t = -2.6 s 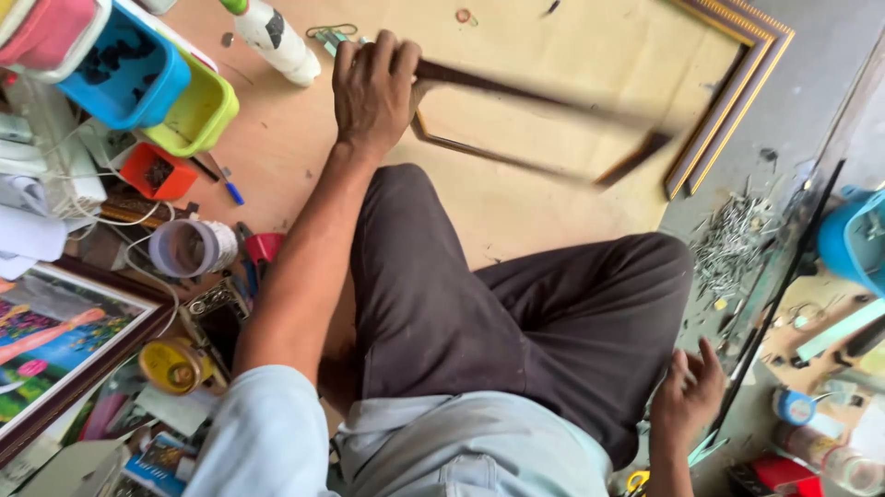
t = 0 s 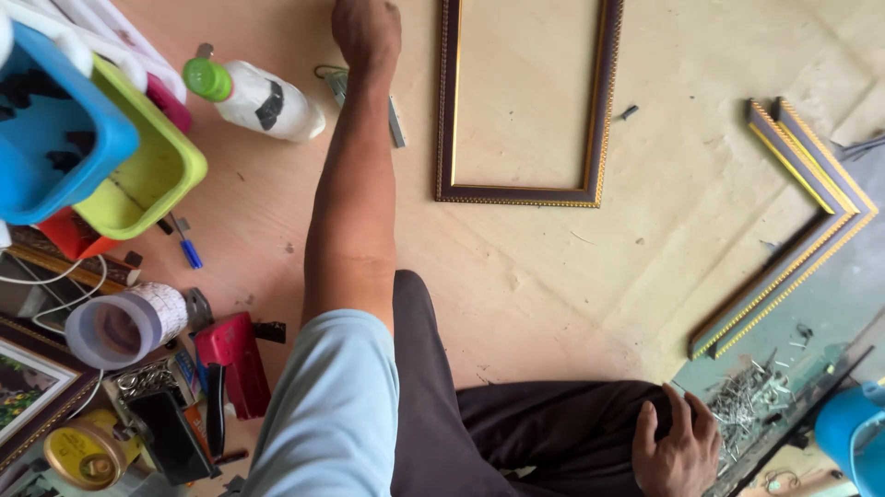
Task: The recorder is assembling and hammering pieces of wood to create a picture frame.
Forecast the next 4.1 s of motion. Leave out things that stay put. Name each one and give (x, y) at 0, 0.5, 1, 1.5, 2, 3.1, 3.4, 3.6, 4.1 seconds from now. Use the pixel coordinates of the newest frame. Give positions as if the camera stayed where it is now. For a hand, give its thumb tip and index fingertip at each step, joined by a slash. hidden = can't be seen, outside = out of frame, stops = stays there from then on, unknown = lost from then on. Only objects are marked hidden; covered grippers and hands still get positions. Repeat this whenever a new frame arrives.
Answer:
L-shaped brown and gold frame half: (767, 280) (767, 280) (767, 280) (767, 280) (767, 280) (789, 226) (764, 212) (687, 228) (623, 307)
L-shaped brown and gold frame half: (795, 283) (795, 283) (795, 283) (795, 283) (795, 283) (805, 240) (786, 226) (674, 273) (587, 336)
left hand: outside (370, 42)/(356, 22) (389, 37)/(381, 27) (391, 39)/(379, 30) (364, 16)/outside (776, 314)/(801, 255) (719, 281)/(744, 223) (638, 315)/(674, 256) (550, 432)/(590, 365)
right hand: (648, 405)/(669, 387) (645, 411)/(667, 393) (650, 412)/(672, 393) (663, 399)/(681, 388) (666, 400)/(686, 390) (676, 392)/(706, 376) (683, 388)/(711, 374) (688, 380)/(715, 367) (719, 362)/(737, 344)

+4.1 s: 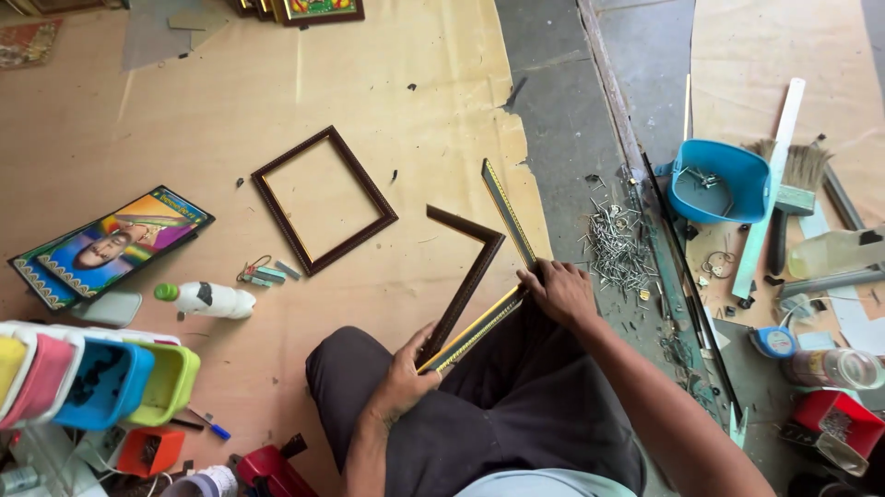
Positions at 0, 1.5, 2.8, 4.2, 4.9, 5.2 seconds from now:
L-shaped brown and gold frame half: (465, 293) hidden (386, 272) (368, 278) (370, 268) (377, 268)
L-shaped brown and gold frame half: (481, 329) (439, 298) (382, 306) (364, 314) (380, 294) (382, 294)
left hand: (442, 374)/(441, 324) (332, 230)/(328, 228) (481, 268)/(490, 260) (471, 271)/(477, 265) (488, 274)/(484, 265) (486, 273)/(487, 266)
right hand: (523, 273)/(540, 260) (501, 307)/(502, 300) (503, 283)/(507, 274) (483, 280)/(487, 278) (506, 260)/(500, 264) (507, 260)/(498, 270)

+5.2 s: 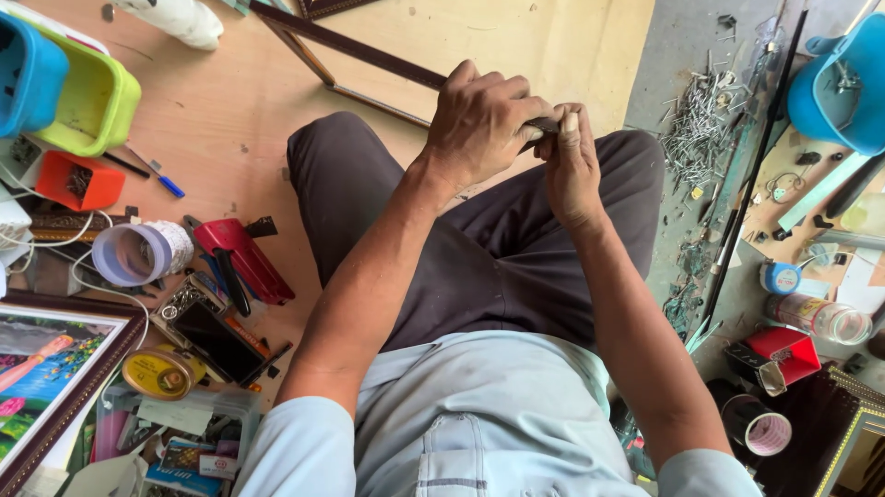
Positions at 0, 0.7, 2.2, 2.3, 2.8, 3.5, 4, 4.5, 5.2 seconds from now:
L-shaped brown and gold frame half: (387, 62) (391, 64) (406, 64) (406, 67) (407, 68) (415, 67) (399, 70) (392, 72) (419, 82)
L-shaped brown and gold frame half: (387, 110) (387, 118) (414, 94) (411, 96) (417, 87) (415, 87) (413, 87) (400, 99) (400, 107)
small metal nail: hidden hidden hidden hidden hidden hidden (693, 175) (696, 181) (591, 137)
left hand: (540, 124)/(546, 115) (537, 130)/(532, 112) (565, 138)/(516, 124) (566, 139)/(515, 124) (563, 133)/(509, 124) (572, 138)/(505, 130) (567, 139)/(499, 130) (562, 141)/(503, 128) (566, 138)/(514, 127)
right hand: (574, 114)/(552, 123) (563, 119)/(563, 118) (551, 139)/(561, 131) (551, 139)/(560, 131) (667, 120)/(670, 104) (691, 151)/(696, 153) (707, 159)/(705, 156) (712, 164)/(714, 166) (603, 135)/(600, 132)

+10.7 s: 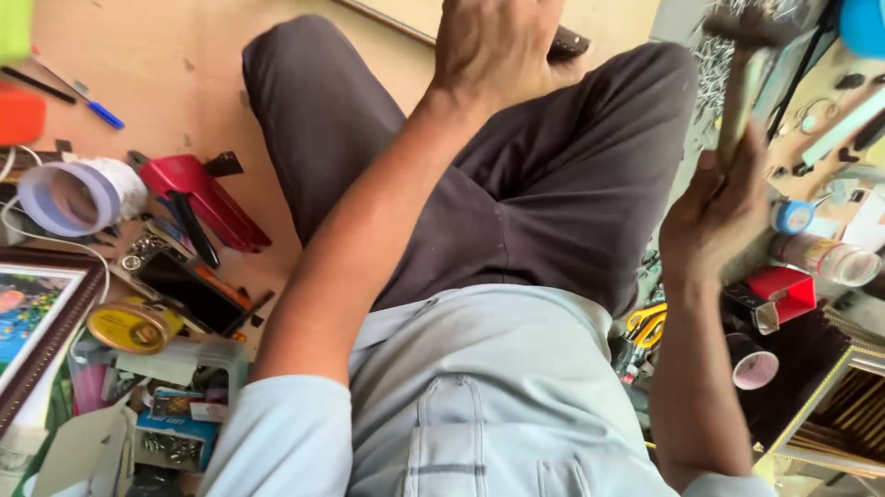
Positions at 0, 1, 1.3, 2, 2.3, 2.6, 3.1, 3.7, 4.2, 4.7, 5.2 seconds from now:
L-shaped brown and gold frame half: (564, 41) outside (427, 34) (402, 26) outside outside outside outside outside outside outside
L-shaped brown and gold frame half: (391, 23) outside outside outside outside outside outside outside outside outside outside
left hand: (588, 40)/(544, 18) outside outside outside outside outside (568, 57)/(578, 19) (582, 32)/(596, 9) (574, 20)/(575, 0) (599, 56)/(544, 18) (594, 29)/(548, 14)
right hand: (716, 151)/(745, 118) (733, 91)/(762, 29) (695, 105)/(728, 48) (648, 66)/(683, 7) (607, 35)/(613, 9) (600, 27)/outside (591, 42)/(555, 34) (626, 27)/(574, 20) (611, 26)/(569, 34) (602, 20)/(573, 22) (585, 38)/(604, 13)

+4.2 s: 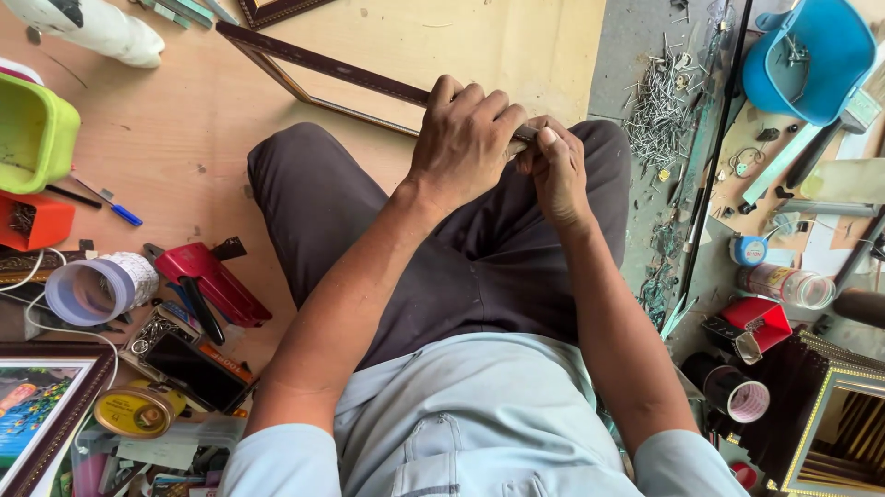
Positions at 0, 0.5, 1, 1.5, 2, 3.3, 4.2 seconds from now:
L-shaped brown and gold frame half: (359, 117) (368, 123) (381, 120) (383, 109) (389, 101) (376, 112) (380, 102)
small metal nail: hidden hidden hidden hidden (640, 152) (579, 120) (593, 120)
left hand: (517, 128)/(515, 114) (544, 151)/(495, 127) (536, 132)/(496, 125) (552, 136)/(486, 131) (541, 123)/(491, 130) (542, 127)/(500, 121) (534, 139)/(495, 130)
right hand: (548, 129)/(518, 135) (541, 125)/(520, 127) (527, 140)/(538, 122) (567, 130)/(571, 113) (640, 150)/(650, 159) (599, 125)/(592, 116) (619, 127)/(610, 119)

